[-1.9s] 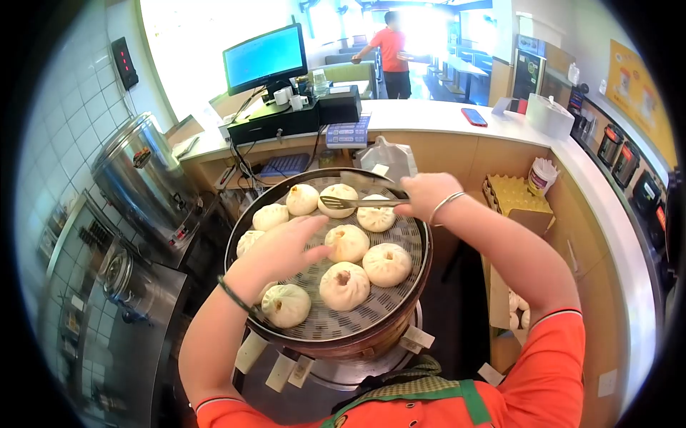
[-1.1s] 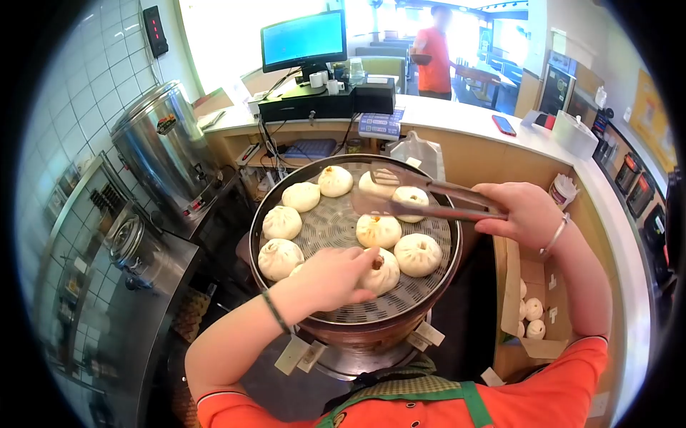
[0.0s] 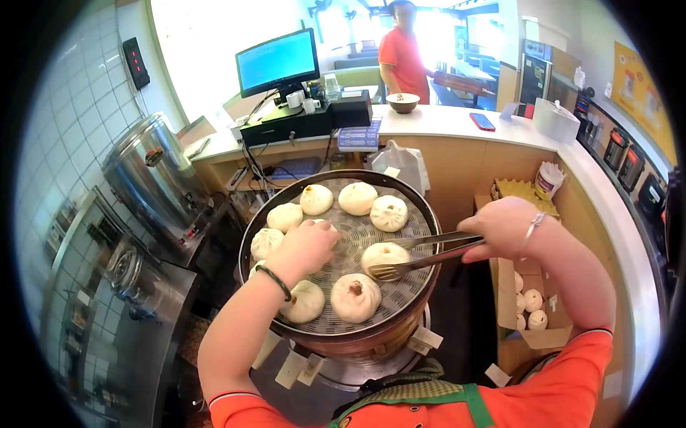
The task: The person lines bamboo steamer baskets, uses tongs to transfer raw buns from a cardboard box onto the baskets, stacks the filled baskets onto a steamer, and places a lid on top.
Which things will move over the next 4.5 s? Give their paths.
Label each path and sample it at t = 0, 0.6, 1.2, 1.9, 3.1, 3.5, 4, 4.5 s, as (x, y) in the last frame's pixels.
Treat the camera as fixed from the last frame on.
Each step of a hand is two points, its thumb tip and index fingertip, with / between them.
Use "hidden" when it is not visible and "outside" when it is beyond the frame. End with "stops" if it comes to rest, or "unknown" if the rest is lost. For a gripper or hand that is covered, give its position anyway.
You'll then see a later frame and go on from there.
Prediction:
metal tongs with red grips: (434, 253) (507, 279) (535, 289) (562, 258) (384, 258) (531, 225) (549, 304) (551, 300)
oval white bun: hidden (518, 278) (521, 277) (545, 218) (328, 265) stops

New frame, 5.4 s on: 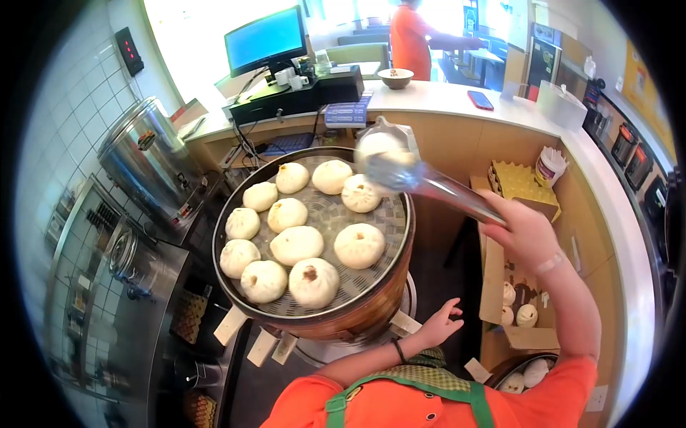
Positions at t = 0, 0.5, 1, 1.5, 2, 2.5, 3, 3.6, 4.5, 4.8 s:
metal tongs with red grips: (442, 189) (372, 188) hidden hidden hidden outside outside outside (570, 403) (538, 406)
round white pleated bun: (384, 158) (328, 213) stops
left hand: (460, 323)/(456, 299) (417, 340)/(420, 320) (451, 355)/(459, 342) (483, 359)/(490, 351) (497, 376)/(499, 364) (477, 373)/(483, 369) (480, 369)/(492, 363) (461, 316)/(498, 317) (353, 388)/(394, 368) (333, 391)/(346, 363)
right hand: (484, 231)/(485, 199) (415, 205)/(424, 164) unknown

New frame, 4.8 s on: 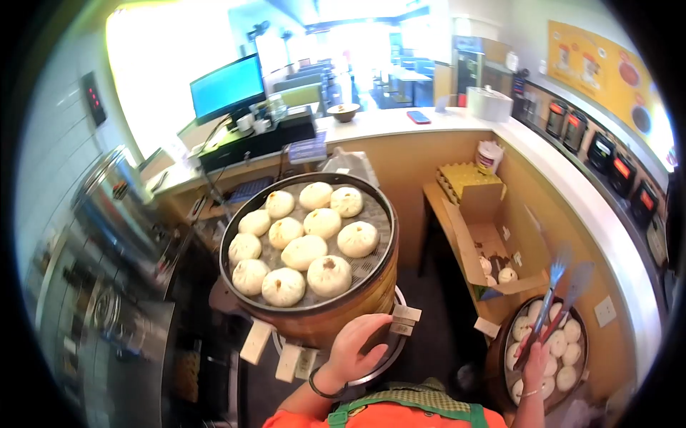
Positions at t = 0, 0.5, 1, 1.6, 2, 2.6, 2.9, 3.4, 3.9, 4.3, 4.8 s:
metal tongs with red grips: (551, 310) (595, 316) (568, 266) (505, 262) (503, 263) (546, 261) (567, 346) (543, 379) (542, 374) (549, 371) (559, 370)
round white pleated bun: (483, 265) (483, 265) (483, 265) (483, 265) (482, 263) (520, 233) (554, 319) (535, 354) stops
left hand: (386, 348)/(388, 317) (409, 348)/(420, 336) (466, 335)/(477, 323) (425, 343)/(426, 330) (436, 337)/(439, 325) (449, 328)/(455, 317) (473, 328)/(481, 320) (480, 339)/(490, 331) stops
right hand: (540, 341)/(533, 325) (574, 335)/(571, 328) (570, 297)/(581, 289) (520, 266)/(526, 258) (514, 267)/(524, 263) (553, 272)/(555, 289) (570, 364)/(567, 379) (541, 399)/(552, 396) (541, 396)/(552, 393) (546, 390)/(559, 383) (548, 398)/(563, 386)

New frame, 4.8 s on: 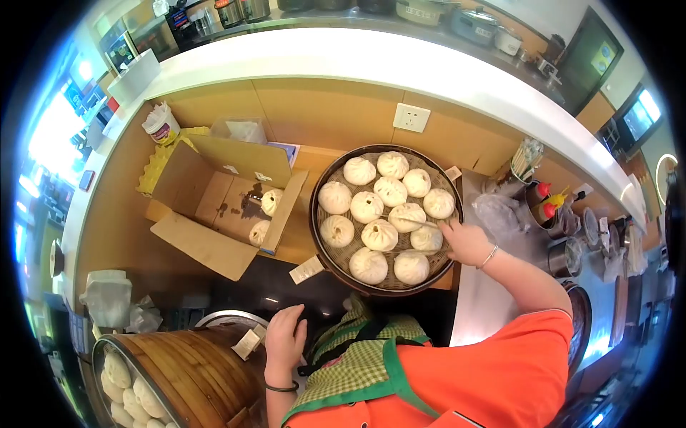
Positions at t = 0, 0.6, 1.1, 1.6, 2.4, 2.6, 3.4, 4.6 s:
metal tongs with red grips: (423, 224) (413, 237) (401, 223) (273, 196) (268, 172) (210, 184) (98, 381) (259, 198)
white bun with dark spot: (272, 202) (272, 202) (272, 202) (269, 201) (245, 184) (178, 194) (137, 383) (137, 383)
white bun with brown filling spot: (260, 232) (260, 232) (260, 232) (260, 232) (260, 232) (260, 232) (260, 232) (245, 214)
left hand: (304, 322)/(302, 309) (297, 319)/(293, 304) (297, 314)/(293, 301) (282, 336)/(274, 325) (277, 340)/(268, 330) (268, 348)/(259, 338) (270, 417)/(260, 408) (228, 260)/(222, 255)
right hand: (446, 255)/(447, 228) (448, 259)/(446, 230) (437, 245)/(432, 216) (285, 177)/(284, 170) (283, 172)/(308, 168) (237, 185)/(252, 190) (100, 371)/(79, 337) (276, 193)/(290, 181)

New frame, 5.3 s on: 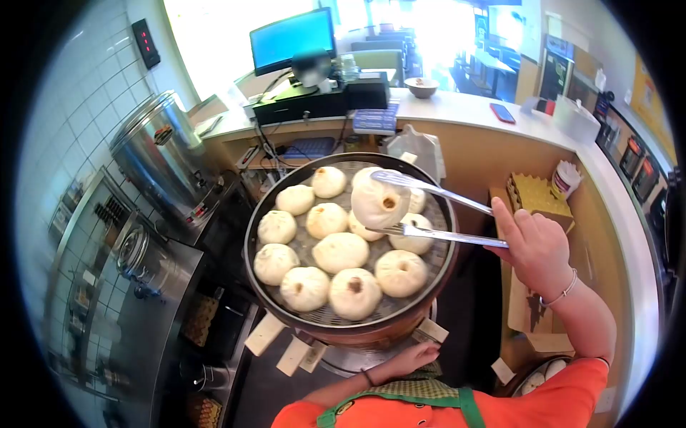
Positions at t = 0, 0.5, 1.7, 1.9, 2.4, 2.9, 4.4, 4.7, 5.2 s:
metal tongs with red grips: (445, 214) (322, 232) (322, 236) (345, 222) (614, 293) (644, 281) hidden hidden hidden
open cardboard box: (536, 305) (536, 305) (536, 305) (536, 305) (536, 305) (596, 256) hidden hidden hidden
bamboo steamer basket of buns: (541, 380) (541, 380) (541, 380) (541, 380) (541, 380) (541, 380) (541, 380) (536, 415) (540, 419)
white bun with brown filling spot: (379, 199) (294, 230) (307, 248) (308, 242) (308, 242) (308, 242) hidden hidden hidden
left hand: (433, 357)/(438, 347) (369, 380)/(377, 368) (357, 379)/(365, 371) (363, 378)/(371, 369) (477, 355)/(479, 335) (543, 286)/(543, 264) (495, 383)/(512, 370) (497, 368)/(507, 363) (520, 354)/(527, 349)
right hand: (498, 243)/(501, 201) (372, 240)/(351, 214) (364, 250)/(373, 217) (403, 239)/(405, 195) (597, 323)/(609, 323) (627, 312)/(637, 304) outside outside outside

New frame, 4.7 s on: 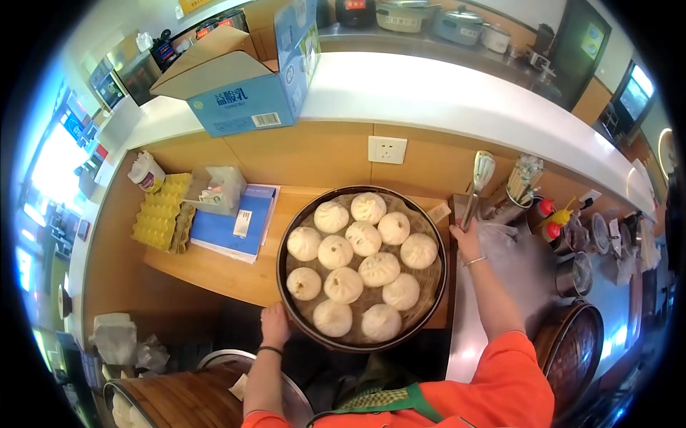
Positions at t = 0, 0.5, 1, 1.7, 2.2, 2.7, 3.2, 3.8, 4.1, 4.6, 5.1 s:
metal tongs with red grips: (476, 190) (480, 204) (533, 164) (199, 138) (131, 350) (534, 233) (630, 266) (622, 312) (629, 296) hidden hidden
bamboo steamer basket of buns: (362, 267) (353, 285) outside outside outside hidden hidden hidden hidden hidden hidden
woven bamboo steamer lid: (568, 353) (568, 353) (568, 353) (568, 353) (568, 353) (568, 353) (568, 353) (585, 282) (588, 283) (631, 359) outside
left hand: (289, 318)/(283, 309) (259, 311)/(256, 301) outside unknown
right hand: (451, 226)/(459, 218) (454, 228)/(449, 226) (495, 203)/(478, 190) (234, 232)/(229, 239) (202, 380)/(215, 375) (532, 290)/(526, 269) (618, 292)/(620, 289) (613, 322)/(616, 321) (616, 321)/(620, 311) unknown

